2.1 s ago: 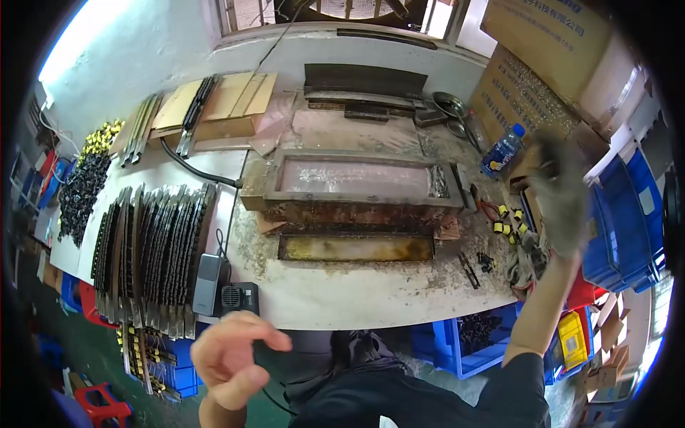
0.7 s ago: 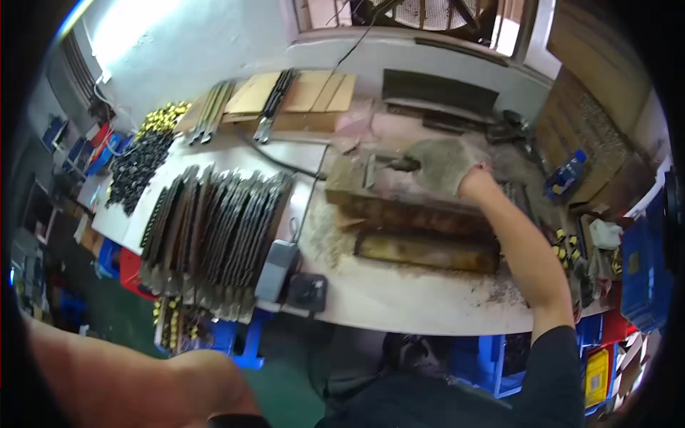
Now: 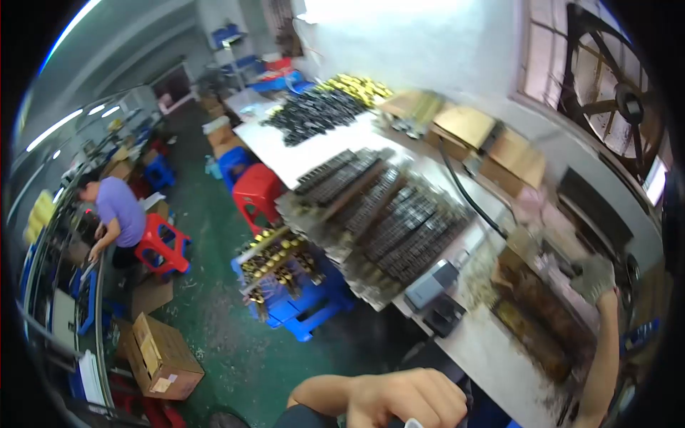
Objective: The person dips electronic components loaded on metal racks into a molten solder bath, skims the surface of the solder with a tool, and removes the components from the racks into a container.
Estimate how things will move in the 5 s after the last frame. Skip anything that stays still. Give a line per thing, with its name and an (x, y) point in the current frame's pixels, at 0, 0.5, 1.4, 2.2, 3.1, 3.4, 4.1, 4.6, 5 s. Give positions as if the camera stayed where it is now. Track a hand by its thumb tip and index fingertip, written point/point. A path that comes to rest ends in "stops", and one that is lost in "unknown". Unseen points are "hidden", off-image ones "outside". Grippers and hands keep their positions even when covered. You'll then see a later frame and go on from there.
metal skimming scraper: (559, 260) hidden hidden hidden hidden hidden (609, 332) (614, 334) (617, 330)
left hand: outside outside (401, 376)/(411, 364) (389, 353)/(394, 365) outside outside outside outside outside
right hand: (576, 275)/(579, 264) (586, 295)/(589, 279) (607, 303)/(605, 286) (606, 317)/(610, 303) (611, 333)/(619, 317) (610, 338)/(620, 326) (622, 344)/(625, 336) (623, 344)/(622, 338) (626, 342)/(626, 328)

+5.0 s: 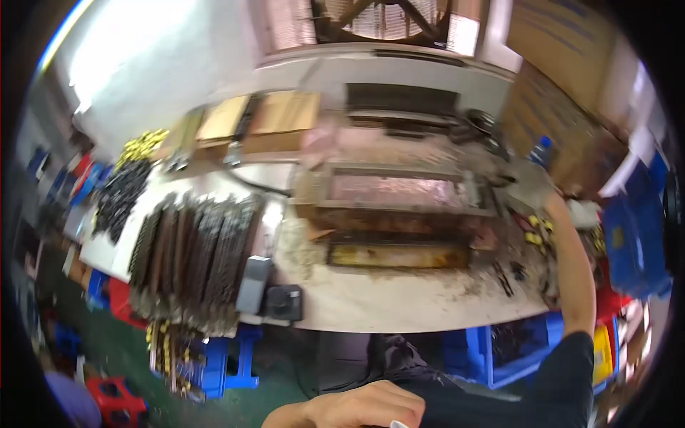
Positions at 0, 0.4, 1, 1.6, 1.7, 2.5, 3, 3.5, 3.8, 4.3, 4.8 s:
metal skimming scraper: (487, 184) hidden hidden hidden hidden hidden hidden (497, 200) stops
pair of metal racks loaded with black components: (163, 255) (163, 255) (163, 255) (162, 258) (162, 257) (162, 260) (136, 253) (372, 271) (406, 282) (401, 250) (403, 252)
left hand: outside outside (172, 403)/(170, 377) (142, 306)/(143, 306) (143, 305)/(145, 303) (142, 310)/(146, 308) (114, 323)/(119, 318) (241, 282)/(258, 282) (306, 276)/(316, 266) (327, 256)/(336, 245) (330, 254)/(337, 244)
right hand: (510, 186)/(499, 174) (506, 193)/(502, 183) (485, 195)/(484, 179) (384, 284)/(377, 271) (380, 286)/(372, 270) (379, 290)/(372, 278) (397, 286)/(392, 272) (498, 221)/(479, 217) (505, 260)/(503, 251) (483, 258)/(485, 239) (483, 256)/(482, 240)

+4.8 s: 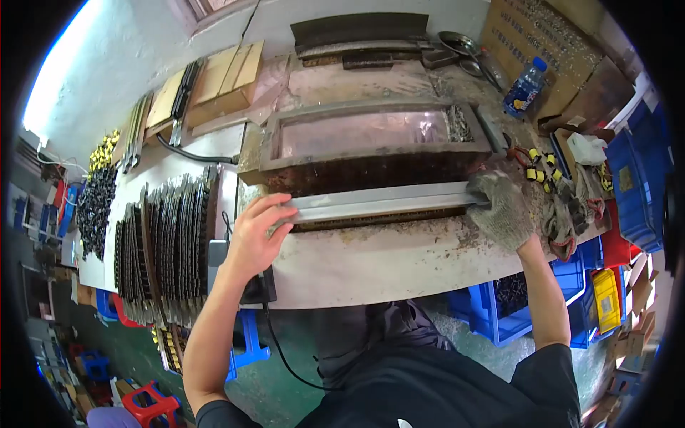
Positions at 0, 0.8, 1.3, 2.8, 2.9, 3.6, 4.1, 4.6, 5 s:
pair of metal racks loaded with black components: (380, 202) (374, 107) (366, 108) (367, 93) (364, 92) (365, 110) (366, 109) (388, 86) (379, 116)
left hand: (286, 225)/(290, 213) (266, 134)/(272, 113) (270, 134)/(276, 114) (260, 127)/(268, 106) (251, 126)/(258, 102) (269, 135)/(275, 115) (270, 136)/(276, 117) (231, 112)/(241, 96) (224, 138)/(236, 125)
right hand: (477, 204)/(475, 185) (470, 112)/(466, 89) (465, 111)/(461, 88) (480, 104)/(473, 79) (477, 111)/(470, 86) (463, 114)/(459, 90) (465, 112)/(458, 88) (501, 68)/(488, 54) (510, 89)/(497, 76)

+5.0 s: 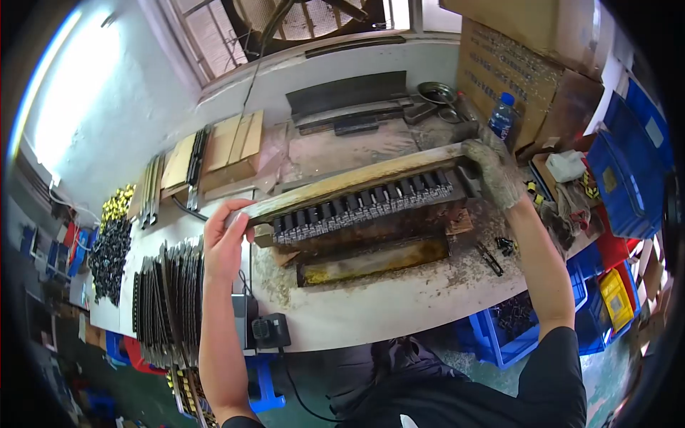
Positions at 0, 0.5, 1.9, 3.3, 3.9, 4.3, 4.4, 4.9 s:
pair of metal racks loaded with black components: (359, 193) (354, 211) (360, 237) (380, 292) (405, 280) (397, 282) (397, 283) (397, 290)
left hand: (243, 213)/(252, 202) (240, 238)/(247, 228) (242, 256)/(246, 237) (299, 276)/(302, 285) (315, 262)/(319, 271) (310, 270)/(315, 275) (312, 272)/(315, 277) (311, 278)/(314, 280)
right hand: (466, 145)/(456, 134) (469, 153)/(460, 147) (466, 169)/(458, 171) (348, 289)/(336, 265) (363, 262)/(356, 244) (362, 270)/(347, 251) (364, 270)/(351, 251) (372, 287)/(360, 271)

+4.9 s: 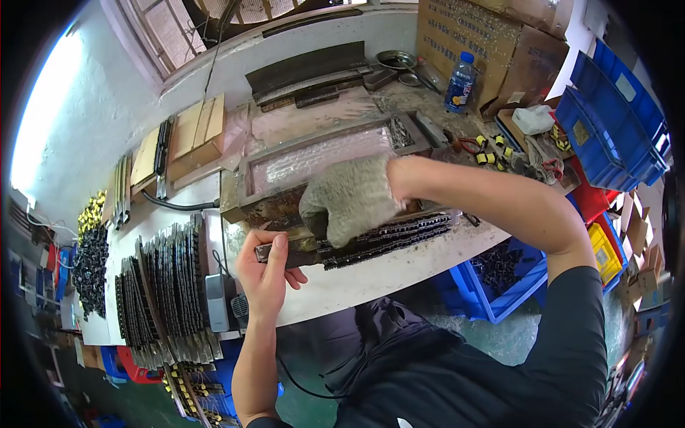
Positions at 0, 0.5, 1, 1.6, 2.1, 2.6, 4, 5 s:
pair of metal racks loaded with black components: (369, 239) (368, 243) (332, 221) (308, 215) (328, 226) (340, 230) (329, 228) (343, 218)
left hand: (279, 236)/(284, 240) (266, 243)/(271, 248) (216, 248)/(230, 253) (193, 261)/(207, 262) (196, 263)/(212, 266) (206, 258)/(227, 263) (222, 254)/(238, 258) (248, 264)/(264, 261)
right hand: (341, 235)/(328, 222) (375, 161)/(364, 160) (491, 184)/(483, 180) (483, 165)/(485, 160) (385, 173)/(366, 148) (399, 199)/(382, 190) (480, 165)/(478, 159) (481, 131)/(474, 117)

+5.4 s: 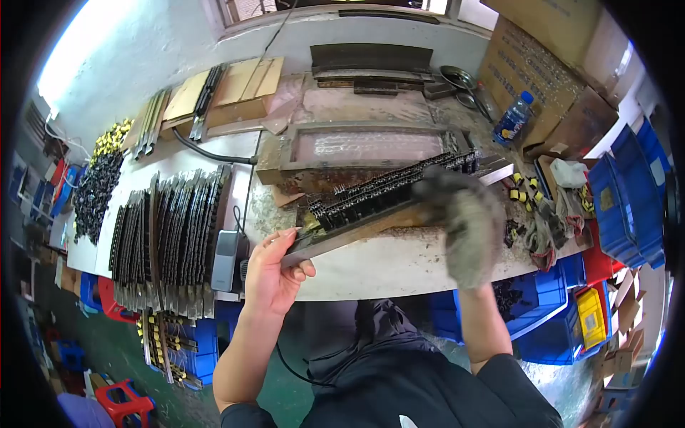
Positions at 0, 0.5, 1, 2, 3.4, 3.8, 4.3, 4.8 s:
pair of metal racks loaded with black components: (391, 203) (383, 197) (390, 200) (388, 192) (404, 218) (380, 228) (369, 234) (385, 187)
left hand: (284, 230)/(300, 230) (274, 229)/(289, 226) (277, 230)/(293, 227) (250, 229)/(259, 221) (251, 248)/(244, 224) (256, 254)/(251, 234) (260, 265)/(259, 241) (305, 294)/(324, 255)
right hand: (459, 189)/(439, 173) (426, 208)/(424, 170) (399, 236)/(394, 220) (490, 238)/(494, 229) (511, 177)/(496, 152) (511, 178)/(496, 148) (507, 168)/(496, 139) (457, 74)/(450, 73)

